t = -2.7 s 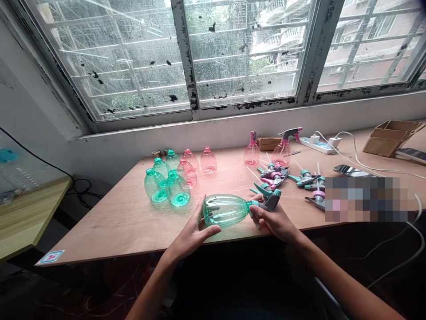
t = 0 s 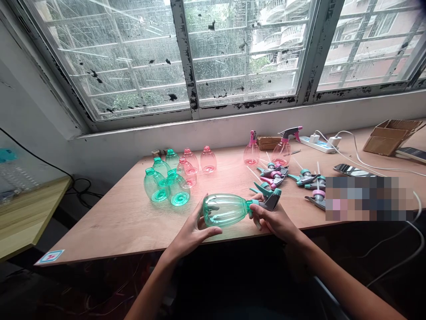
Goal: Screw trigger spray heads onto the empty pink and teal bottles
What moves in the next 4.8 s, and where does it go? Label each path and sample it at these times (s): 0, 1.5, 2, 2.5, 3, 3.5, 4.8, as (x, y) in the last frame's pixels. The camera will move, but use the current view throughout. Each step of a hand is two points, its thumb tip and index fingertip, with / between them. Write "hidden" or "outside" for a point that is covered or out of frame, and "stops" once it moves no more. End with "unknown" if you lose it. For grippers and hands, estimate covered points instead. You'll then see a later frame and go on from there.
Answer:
left hand: (221, 228)/(209, 193) (222, 224)/(207, 188) (222, 225)/(205, 189) (222, 224)/(205, 188) (223, 225)/(205, 187) (223, 223)/(206, 186) (220, 218)/(206, 188)

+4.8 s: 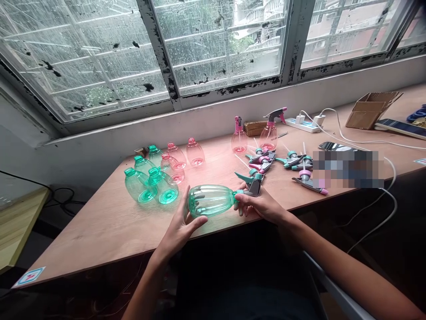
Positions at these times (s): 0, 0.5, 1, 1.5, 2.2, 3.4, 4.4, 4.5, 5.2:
teal plastic bottle: (212, 200) (212, 202) (213, 203) (214, 201) (215, 199) (214, 228) hidden hidden (286, 135)
teal and grey trigger spray head: (252, 185) (252, 186) (252, 186) (253, 186) (255, 185) (254, 190) hidden hidden (287, 115)
left hand: (206, 214)/(191, 184) (206, 218)/(195, 186) (198, 214)/(196, 206) (194, 202)/(199, 190) (205, 213)/(193, 184) (217, 254)/(196, 210) (201, 212)/(197, 190) (203, 215)/(200, 192) (209, 223)/(214, 212)
right hand: (235, 196)/(238, 196) (236, 196)/(239, 194) (235, 197)/(238, 195) (236, 196)/(239, 194) (240, 189)/(240, 194) (247, 187)/(252, 211) unknown

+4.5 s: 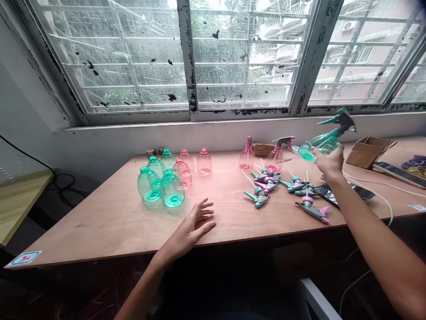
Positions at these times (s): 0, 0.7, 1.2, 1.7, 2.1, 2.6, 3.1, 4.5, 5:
teal plastic bottle: (172, 190) (172, 190) (172, 190) (172, 190) (181, 190) (191, 199) (196, 207) (215, 209) (216, 210)
teal and grey trigger spray head: (257, 197) (257, 197) (257, 197) (256, 202) (260, 201) (262, 180) (264, 171) (271, 197) (261, 202)
left hand: (212, 221)/(210, 199) (217, 230)/(222, 220) (218, 230)/(221, 214) (186, 192)/(155, 173) (189, 195)/(171, 179) (202, 205)/(186, 184) (200, 205)/(189, 189) (212, 214)/(203, 189) (217, 215)/(204, 189)

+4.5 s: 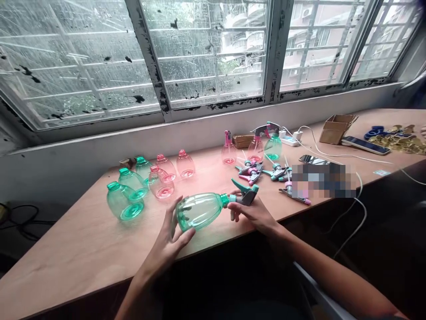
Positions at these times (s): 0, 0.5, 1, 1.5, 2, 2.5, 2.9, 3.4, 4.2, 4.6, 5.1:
teal plastic bottle: (200, 212) (199, 213) (204, 212) (205, 213) (204, 213) (205, 213) (205, 214) (205, 215) (205, 212) (208, 212) (210, 213)
left hand: (192, 222)/(181, 195) (198, 221)/(182, 194) (203, 230)/(189, 196) (203, 233)/(183, 195) (204, 233)/(185, 195) (203, 234)/(185, 195) (201, 230)/(187, 197) (201, 230)/(189, 198) (201, 229)/(189, 197) (201, 231)/(189, 198) (202, 235)/(189, 199)
right hand: (226, 202)/(227, 198) (224, 207)/(227, 206) (227, 207)/(230, 205) (229, 206)/(232, 205) (229, 207)/(232, 208) (229, 207)/(232, 207) (229, 207)/(232, 207) (229, 207)/(231, 206) (230, 205)/(232, 203) (232, 203)/(234, 204) (234, 203)/(235, 201)

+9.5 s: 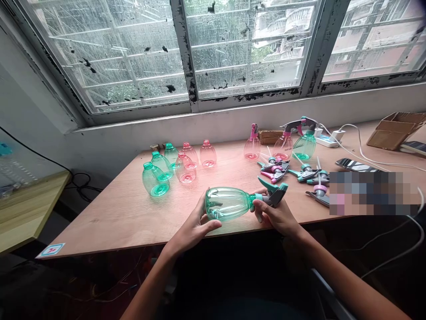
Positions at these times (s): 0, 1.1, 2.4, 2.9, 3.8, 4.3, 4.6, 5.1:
teal plastic bottle: (227, 204) (228, 205) (228, 200) (227, 201) (227, 205) (228, 204) (230, 205) (224, 218)
teal and grey trigger spray head: (274, 194) (275, 194) (273, 193) (270, 193) (270, 192) (270, 192) (276, 193) (279, 205)
left hand: (221, 220)/(211, 187) (222, 221)/(209, 185) (222, 219)/(208, 183) (222, 220)/(208, 184) (219, 217)/(211, 188) (220, 216)/(212, 186) (215, 217)/(211, 190) (213, 233)/(210, 193)
right hand: (254, 200)/(254, 198) (254, 201)/(255, 198) (253, 200)/(253, 197) (252, 202)/(252, 200) (253, 200)/(252, 200) (253, 199)/(253, 199) (256, 199)/(256, 199) (256, 215)/(253, 211)

